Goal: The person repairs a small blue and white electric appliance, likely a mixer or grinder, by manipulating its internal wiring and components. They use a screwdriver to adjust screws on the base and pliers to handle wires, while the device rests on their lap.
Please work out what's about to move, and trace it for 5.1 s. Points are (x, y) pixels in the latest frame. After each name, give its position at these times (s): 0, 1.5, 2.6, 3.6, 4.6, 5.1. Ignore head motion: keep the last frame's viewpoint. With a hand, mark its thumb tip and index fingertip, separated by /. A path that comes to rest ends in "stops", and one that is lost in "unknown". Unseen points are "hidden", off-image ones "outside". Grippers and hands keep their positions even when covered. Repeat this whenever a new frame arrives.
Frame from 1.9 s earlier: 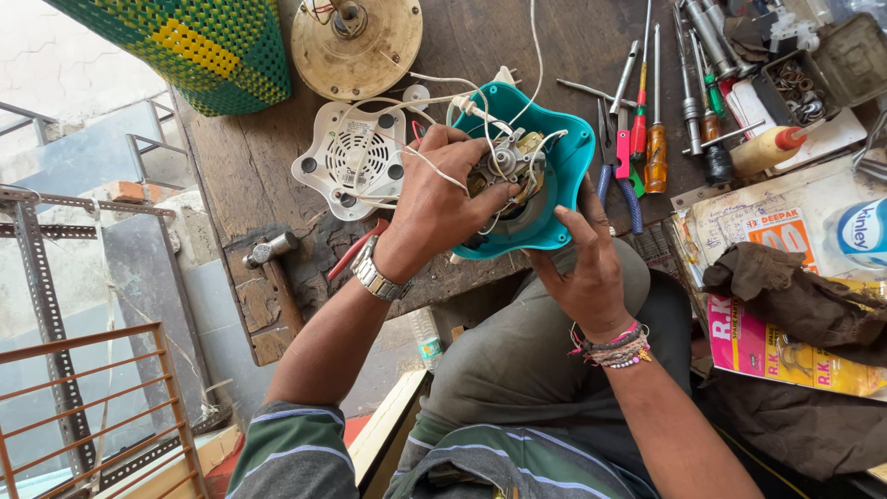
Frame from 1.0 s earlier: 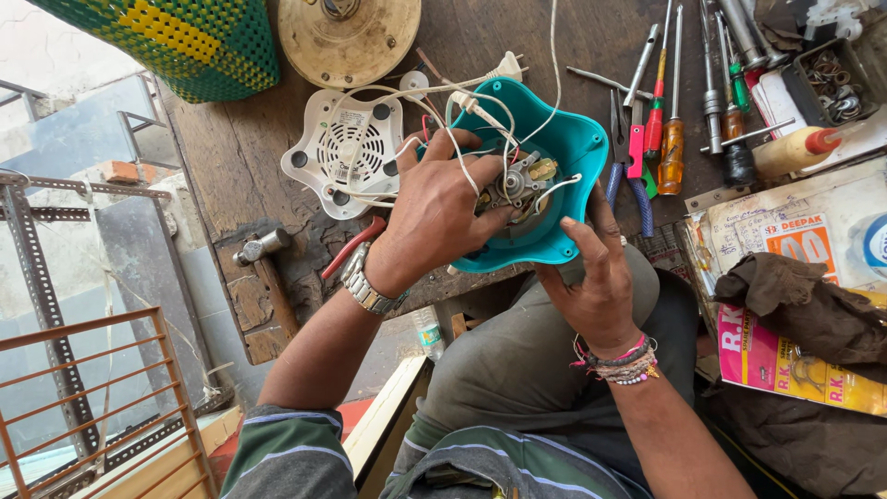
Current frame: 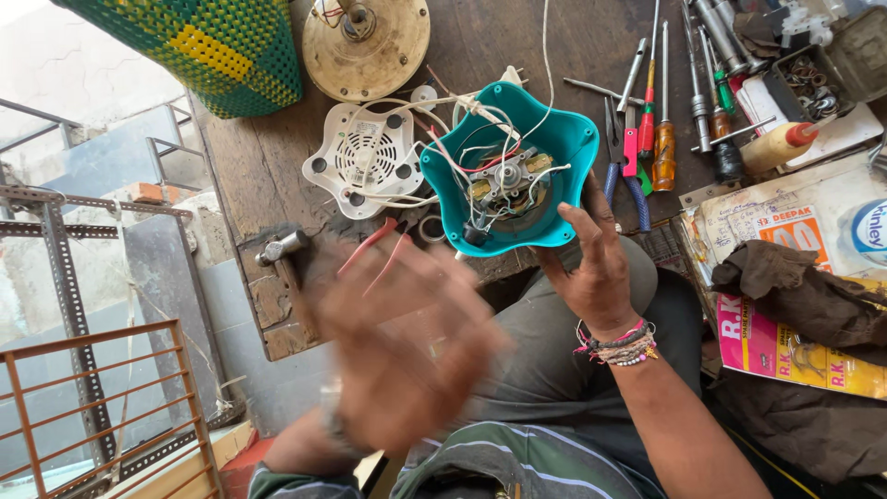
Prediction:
teal and white mixer body: (509, 171) (483, 140) (512, 185) (524, 215) (526, 222) (531, 225)
orange-handled screwdriver: (664, 134) (664, 134) (664, 134) (664, 134) (664, 132) (762, 134)
small metal screw: hidden hidden (546, 189) (554, 234) (551, 236) (554, 243)
left hand: (499, 334)/(476, 299) (533, 208)/(504, 189) (442, 199)/(480, 183) (454, 225)/(495, 217) stops
right hand: (532, 244)/(565, 205) (557, 205)/(518, 204) (536, 230)/(574, 168) (554, 274)/(575, 225) (651, 168)/(681, 140) (769, 148)/(820, 112)

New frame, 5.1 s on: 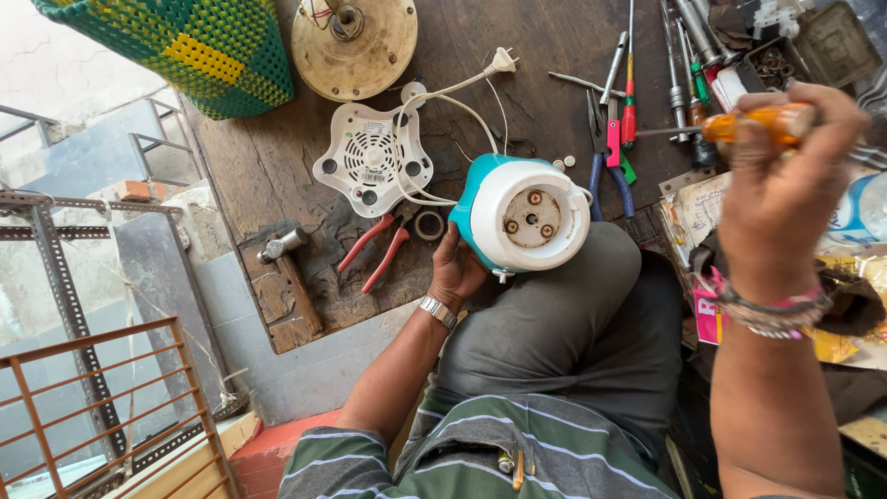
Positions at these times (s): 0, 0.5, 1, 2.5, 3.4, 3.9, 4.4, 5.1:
orange-handled screwdriver: (735, 128) (803, 213) (661, 229) (603, 245) (624, 288) (654, 322) hidden (699, 156)
right hand: (741, 140)/(784, 106) (757, 207)/(863, 172) (629, 219)/(734, 163) (590, 244)/(613, 161) (592, 246)/(615, 193) (606, 262)/(624, 204) (600, 262)/(654, 190) (682, 173)/(695, 167)

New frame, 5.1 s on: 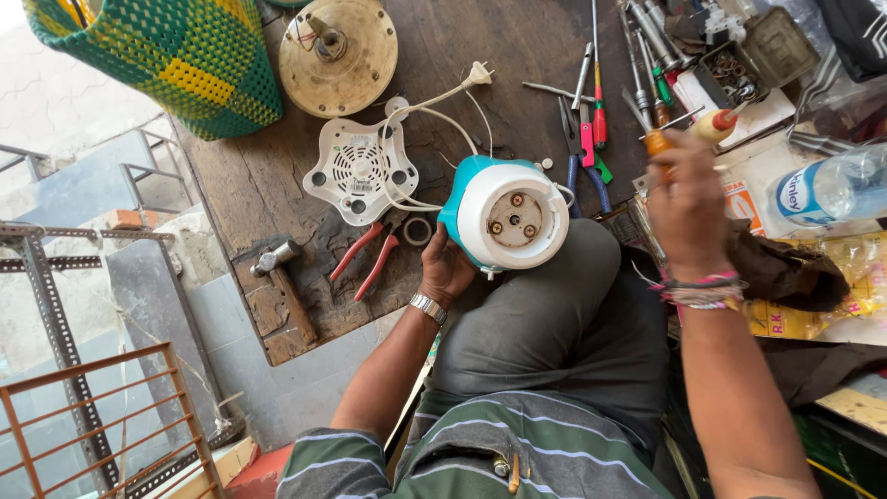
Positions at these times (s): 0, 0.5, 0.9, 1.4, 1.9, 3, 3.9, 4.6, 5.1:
orange-handled screwdriver: (656, 143) (624, 120) stops
blue-handled long-nose pliers: (578, 157) (578, 157) (578, 157) (578, 157) (581, 154) (682, 138) hidden (601, 131) (572, 166)
right hand: (653, 166)/(663, 159) (581, 179)/(587, 157) (508, 227)/(512, 217) (507, 230)/(513, 217) (584, 187)/(605, 172) (710, 215)/(695, 208) (581, 180)/(640, 173) (613, 113)/(620, 107) (613, 198)/(608, 173)

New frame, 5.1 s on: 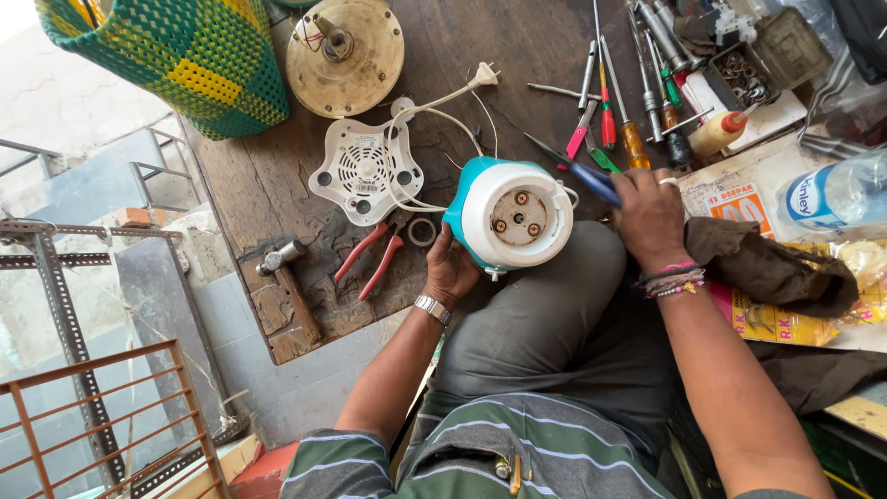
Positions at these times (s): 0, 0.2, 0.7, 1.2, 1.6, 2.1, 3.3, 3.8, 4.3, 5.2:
blue-handled long-nose pliers: (575, 168) (573, 167) (571, 166) (582, 138) (532, 75) (697, 135) (574, 239) (582, 234) (703, 198) (645, 145)
small metal screw: (534, 229) (532, 229) (533, 230) (534, 230) (533, 231) (537, 233) (533, 236) (534, 233) (599, 195) (586, 169)
right hand: (617, 200)/(612, 174) (607, 213)/(614, 180) (604, 218)/(611, 198) (596, 164)/(616, 142) (517, 80)/(521, 53) (786, 99)/(805, 70) (563, 266)/(567, 216) (597, 228)/(593, 212) (786, 192)/(834, 152) (669, 129)/(711, 84)

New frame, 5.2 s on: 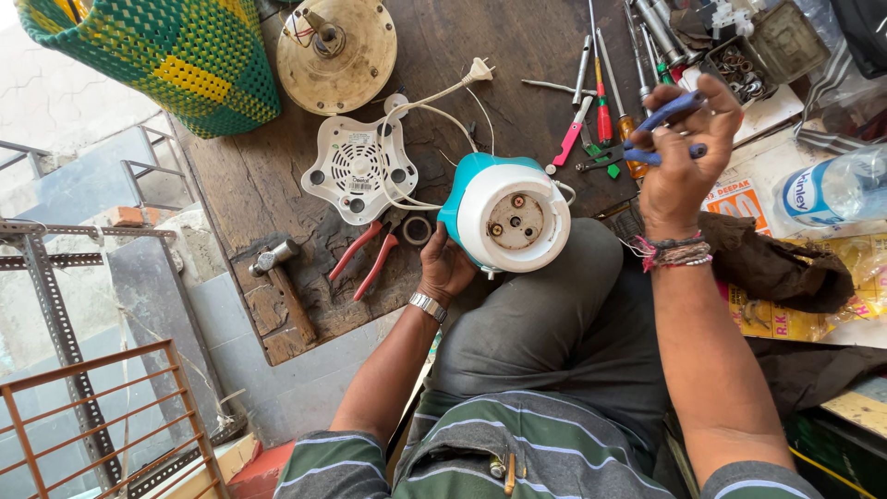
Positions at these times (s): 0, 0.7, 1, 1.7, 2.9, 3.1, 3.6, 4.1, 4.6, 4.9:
blue-handled long-nose pliers: (640, 143) (677, 195) (685, 183) (735, 214) stops
right hand: (664, 127)/(706, 80) (657, 211)/(676, 171) (663, 190)/(674, 167) (529, 228)/(530, 226) (533, 206)/(520, 180) (527, 214)/(511, 168) (533, 209)/(513, 169) stops

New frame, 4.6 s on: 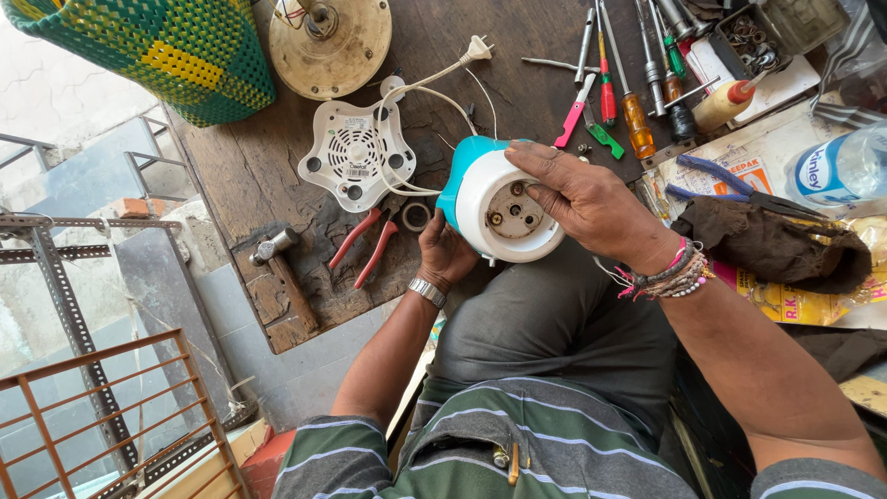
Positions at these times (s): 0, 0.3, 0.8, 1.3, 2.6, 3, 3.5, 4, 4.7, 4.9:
right hand: (530, 193)/(511, 151) (529, 191)/(510, 150) (548, 186)/(530, 153) stops

